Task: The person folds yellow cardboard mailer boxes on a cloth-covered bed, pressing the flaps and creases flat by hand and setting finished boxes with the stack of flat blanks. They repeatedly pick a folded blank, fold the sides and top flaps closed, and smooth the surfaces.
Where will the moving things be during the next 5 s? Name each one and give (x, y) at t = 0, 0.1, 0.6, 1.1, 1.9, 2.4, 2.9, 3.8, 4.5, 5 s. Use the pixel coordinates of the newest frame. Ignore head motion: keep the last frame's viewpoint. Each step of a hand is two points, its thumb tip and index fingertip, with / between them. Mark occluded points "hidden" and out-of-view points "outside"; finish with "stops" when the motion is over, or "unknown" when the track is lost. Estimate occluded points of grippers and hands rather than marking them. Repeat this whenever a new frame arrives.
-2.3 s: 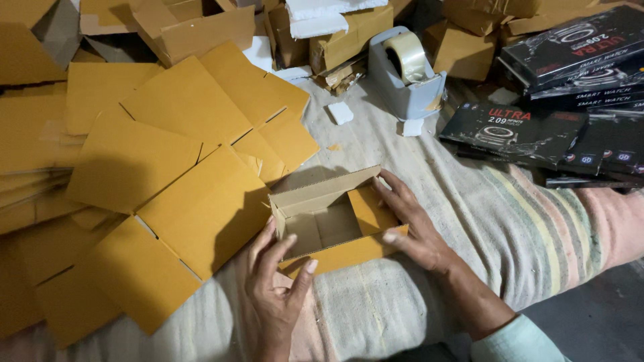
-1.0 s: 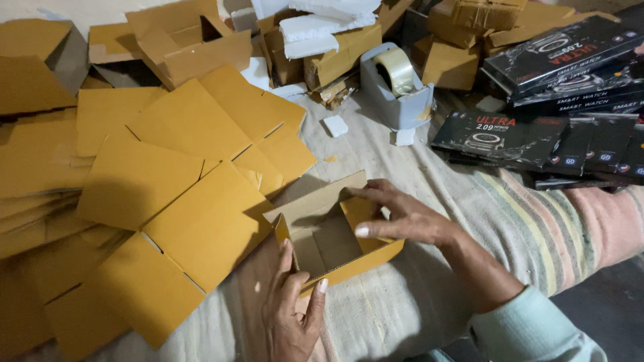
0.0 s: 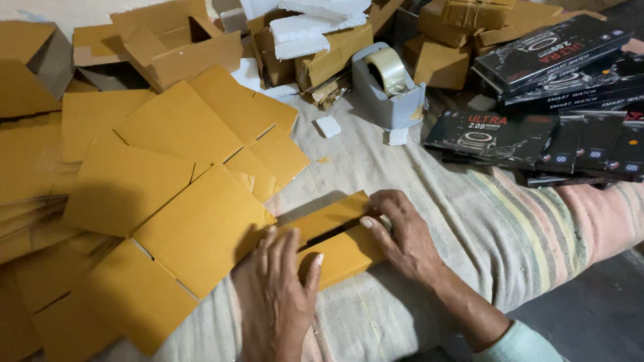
small yellow cardboard box: (330, 239) (329, 240) (323, 243) (332, 251) (344, 249) (336, 254) stops
left hand: (319, 257)/(290, 228) (318, 260)/(297, 231) (312, 265)/(279, 239) (329, 272)/(301, 242) (354, 225)/(337, 203) (311, 226)/(296, 228) (330, 219)/(321, 222) (319, 226)/(309, 231) (321, 219)/(317, 223) (312, 229)/(308, 229)
right hand: (366, 222)/(369, 200) (363, 236)/(364, 206) (359, 234)/(369, 198) (344, 251)/(365, 199) (363, 224)/(369, 188) (363, 224)/(367, 191) (368, 223)/(368, 194) (340, 232)/(345, 201) (333, 222)/(341, 219) (318, 232)/(327, 225)

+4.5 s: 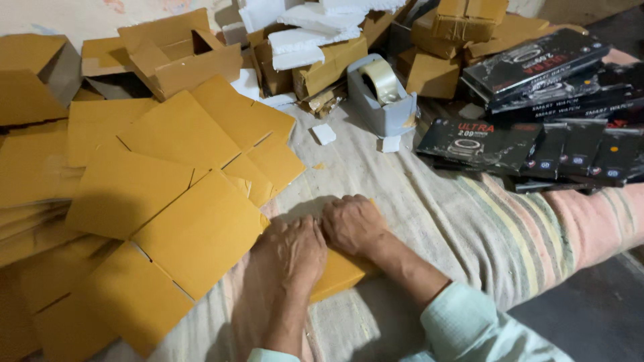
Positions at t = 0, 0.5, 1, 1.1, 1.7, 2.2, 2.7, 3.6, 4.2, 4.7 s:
small yellow cardboard box: (334, 251) (334, 253) (338, 252) (336, 253) (329, 256) (338, 266) (343, 267) (328, 268) (336, 269) (338, 268)
left hand: (315, 218)/(311, 223) (306, 228)/(303, 229) (326, 243)/(305, 223) (321, 243)/(303, 220) (305, 241)/(291, 219) (314, 245)/(299, 229) (308, 248)/(294, 240) (300, 239)/(294, 238) (313, 238)/(305, 246) (303, 251)/(291, 239)
right hand: (326, 222)/(335, 219) (312, 231)/(321, 224) (331, 237)/(340, 205) (335, 235)/(339, 198) (338, 222)/(341, 188) (352, 232)/(362, 221) (322, 250)/(328, 220) (338, 231)/(344, 220) (332, 239)/(345, 234) (365, 235)/(372, 216)

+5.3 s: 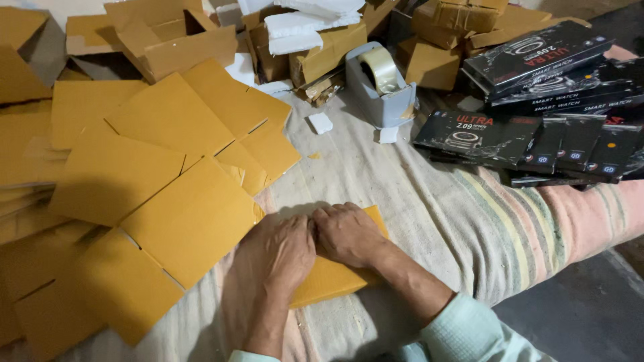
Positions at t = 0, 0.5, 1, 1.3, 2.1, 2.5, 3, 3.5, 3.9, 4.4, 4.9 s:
left hand: (308, 227)/(305, 227) (329, 291)/(309, 234) (316, 310)/(283, 241) (334, 307)/(311, 233) (328, 306)/(305, 241) (320, 294)/(317, 248) (333, 303)/(308, 244) (337, 300)/(314, 225) (331, 306)/(317, 245) (320, 305)/(297, 242) (316, 297)/(291, 251)
right hand: (314, 234)/(324, 225) (320, 280)/(321, 219) (353, 302)/(340, 215) (330, 304)/(328, 224) (357, 287)/(336, 224) (323, 304)/(323, 244) (375, 277)/(355, 221) (366, 293)/(344, 215) (344, 281)/(330, 239) (353, 284)/(347, 224) (368, 283)/(359, 228)

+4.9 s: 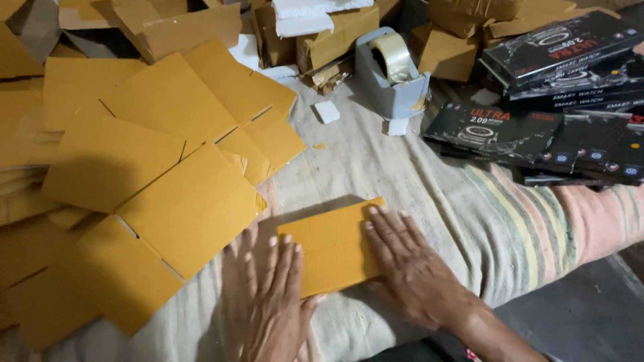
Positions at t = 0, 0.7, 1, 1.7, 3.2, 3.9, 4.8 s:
left hand: (320, 291)/(296, 243) (316, 255)/(296, 221) (303, 250)/(289, 217) (298, 231)/(287, 218) (296, 241)/(275, 216) (327, 260)/(308, 225) (310, 240)/(288, 218)
right hand: (376, 278)/(368, 221) (343, 244)/(352, 202) (359, 225)/(374, 186) (351, 217)/(364, 195) (356, 219)/(367, 184) (333, 254)/(339, 213) (350, 228)/(365, 194)

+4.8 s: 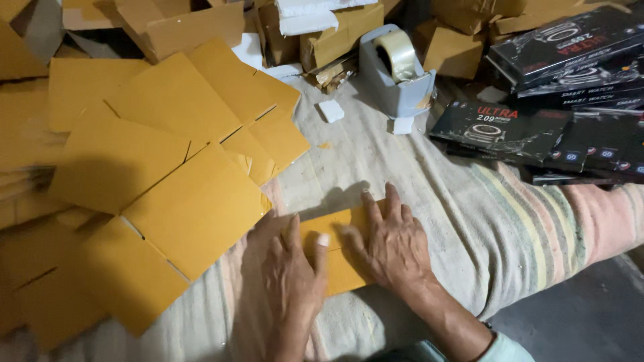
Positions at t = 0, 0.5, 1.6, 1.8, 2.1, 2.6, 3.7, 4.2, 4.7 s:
left hand: (316, 239)/(293, 217) (320, 240)/(294, 222) (323, 228)/(295, 231) (309, 227)/(296, 225) (325, 229)/(308, 219) (316, 227)/(306, 224) (316, 222)/(302, 229) (307, 225)/(300, 225) (328, 236)/(295, 209)
right hand: (356, 227)/(371, 193) (349, 231)/(369, 196) (350, 221)/(373, 207) (355, 215)/(373, 206) (358, 216)/(375, 206) (357, 212)/(366, 207) (337, 221)/(363, 212) (348, 212)/(362, 204) (352, 227)/(364, 198)

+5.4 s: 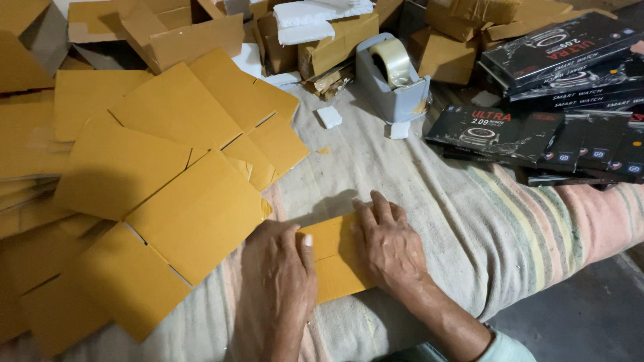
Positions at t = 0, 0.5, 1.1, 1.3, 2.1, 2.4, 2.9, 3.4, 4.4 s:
small yellow cardboard box: (338, 257) (338, 257) (337, 258) (338, 257) (337, 257) (342, 261) (319, 233) hidden hidden
flat yellow cardboard blank: (170, 242) (170, 242) (170, 242) (170, 242) (170, 242) (170, 242) (170, 242) (170, 242) (350, 212)
left hand: (311, 237)/(294, 224) (318, 238)/(290, 230) (305, 235)/(292, 227) (317, 239)/(290, 228) (313, 237)/(288, 227) (318, 250)/(287, 233) (267, 259)/(266, 242) (232, 254)/(240, 238) (256, 245)/(255, 253)
right hand: (353, 228)/(361, 199) (340, 237)/(365, 205) (348, 227)/(363, 202) (344, 234)/(365, 204) (353, 227)/(365, 205) (354, 242)/(387, 193) (369, 219)/(375, 198) (283, 292)/(277, 283) (433, 208)/(437, 209)

